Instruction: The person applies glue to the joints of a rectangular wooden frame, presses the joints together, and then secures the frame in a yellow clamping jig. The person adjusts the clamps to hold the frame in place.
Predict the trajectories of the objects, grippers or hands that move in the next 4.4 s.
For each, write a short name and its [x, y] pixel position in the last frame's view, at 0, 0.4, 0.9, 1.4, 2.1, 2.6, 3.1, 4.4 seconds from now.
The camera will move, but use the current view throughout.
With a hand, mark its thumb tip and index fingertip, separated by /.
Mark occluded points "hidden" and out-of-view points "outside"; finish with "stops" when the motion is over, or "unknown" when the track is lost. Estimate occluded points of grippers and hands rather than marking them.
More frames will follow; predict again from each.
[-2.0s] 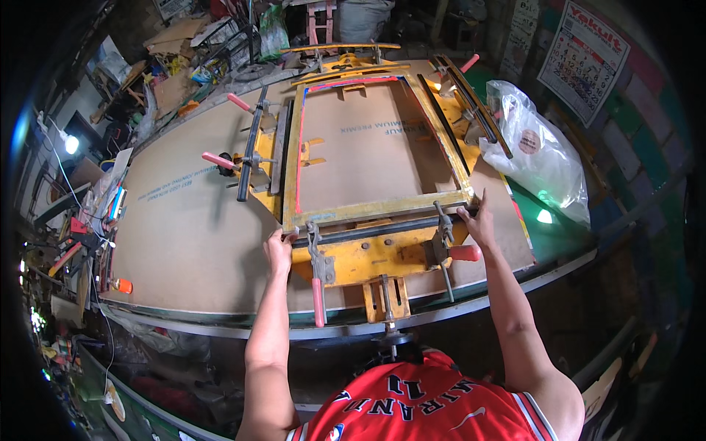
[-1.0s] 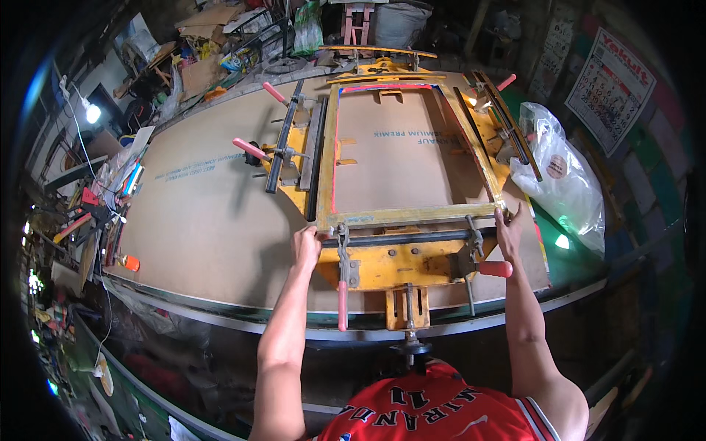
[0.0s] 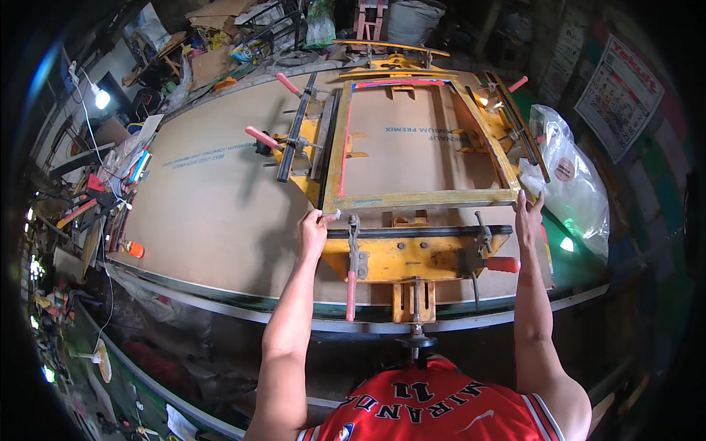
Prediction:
left hand: [329, 216]/[322, 220] [328, 214]/[319, 219] [335, 201]/[326, 208] [330, 218]/[323, 224] [312, 214]/[314, 215] [311, 209]/[313, 203] [309, 213]/[307, 204] [473, 176]/[464, 174]
right hand: [521, 190]/[540, 191] [533, 172]/[548, 174] [544, 168]/[558, 168] [523, 192]/[539, 184] [516, 199]/[531, 187] [507, 212]/[524, 198] [498, 219]/[515, 198] [525, 212]/[527, 207]

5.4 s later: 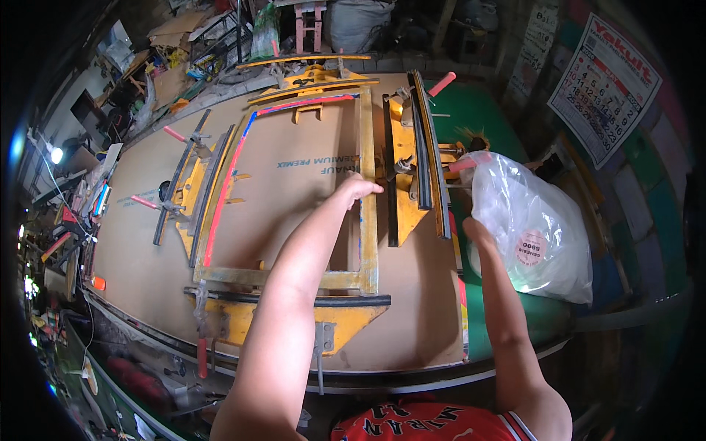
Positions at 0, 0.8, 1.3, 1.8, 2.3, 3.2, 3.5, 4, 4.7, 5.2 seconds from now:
clear plastic bag with round label: [527, 228] [525, 231] [525, 231] [525, 231] [533, 218] [544, 203] [544, 203] hidden hidden hidden
left hand: [380, 191]/[353, 176] [274, 297]/[283, 262] [271, 299]/[276, 274] [290, 261]/[288, 235] [365, 183]/[338, 169] [391, 163]/[350, 145] [394, 161]/[358, 144] [387, 162]/[356, 154] [363, 161]/[338, 159] [308, 219]/[296, 196]
right hand: [463, 220]/[468, 210] [391, 293]/[414, 252] [372, 289]/[398, 254] [422, 258]/[434, 241] [475, 195]/[485, 186] [470, 156]/[484, 150] [465, 167]/[483, 157] [467, 174]/[487, 161] [469, 181]/[490, 165] [463, 236]/[485, 221]

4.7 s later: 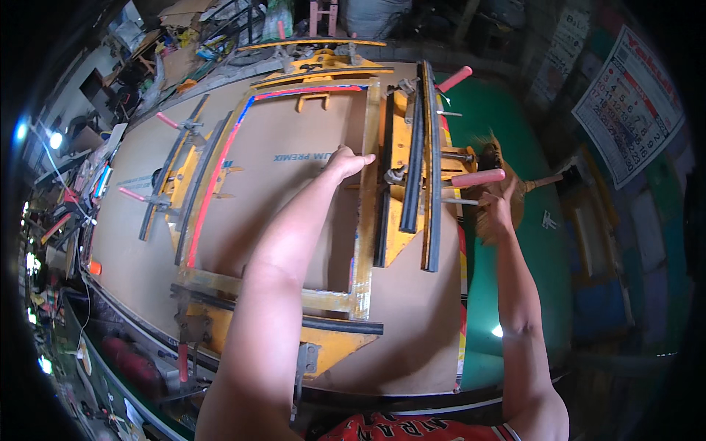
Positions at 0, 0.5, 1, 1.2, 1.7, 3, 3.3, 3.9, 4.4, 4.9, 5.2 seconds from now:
left hand: [372, 158]/[345, 154] [301, 223]/[292, 194] [250, 286]/[250, 247] [311, 290]/[316, 249] [452, 284]/[457, 254] [389, 379]/[417, 349] [308, 420]/[324, 400] [191, 369]/[196, 366] [203, 316]/[210, 320] stops
right hand: [487, 193]/[512, 178] [473, 254]/[498, 241] [489, 264]/[508, 247] [494, 248]/[512, 230] [489, 239]/[503, 213] [441, 379]/[426, 350] [415, 367]/[419, 336] [360, 362]/[389, 348] [347, 350]/[378, 335] stops

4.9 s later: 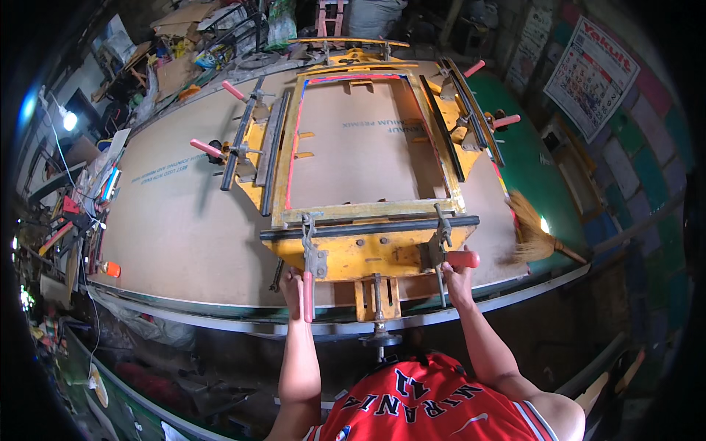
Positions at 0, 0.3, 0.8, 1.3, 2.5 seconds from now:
left hand: [292, 266]/[302, 276] [295, 268]/[302, 276] [359, 325]/[351, 318] [356, 316]/[349, 320] [385, 342]/[382, 335]
right hand: [443, 267]/[464, 245] [445, 264]/[465, 244] [404, 323]/[420, 293] [400, 315]/[415, 288] [431, 316]/[444, 295]

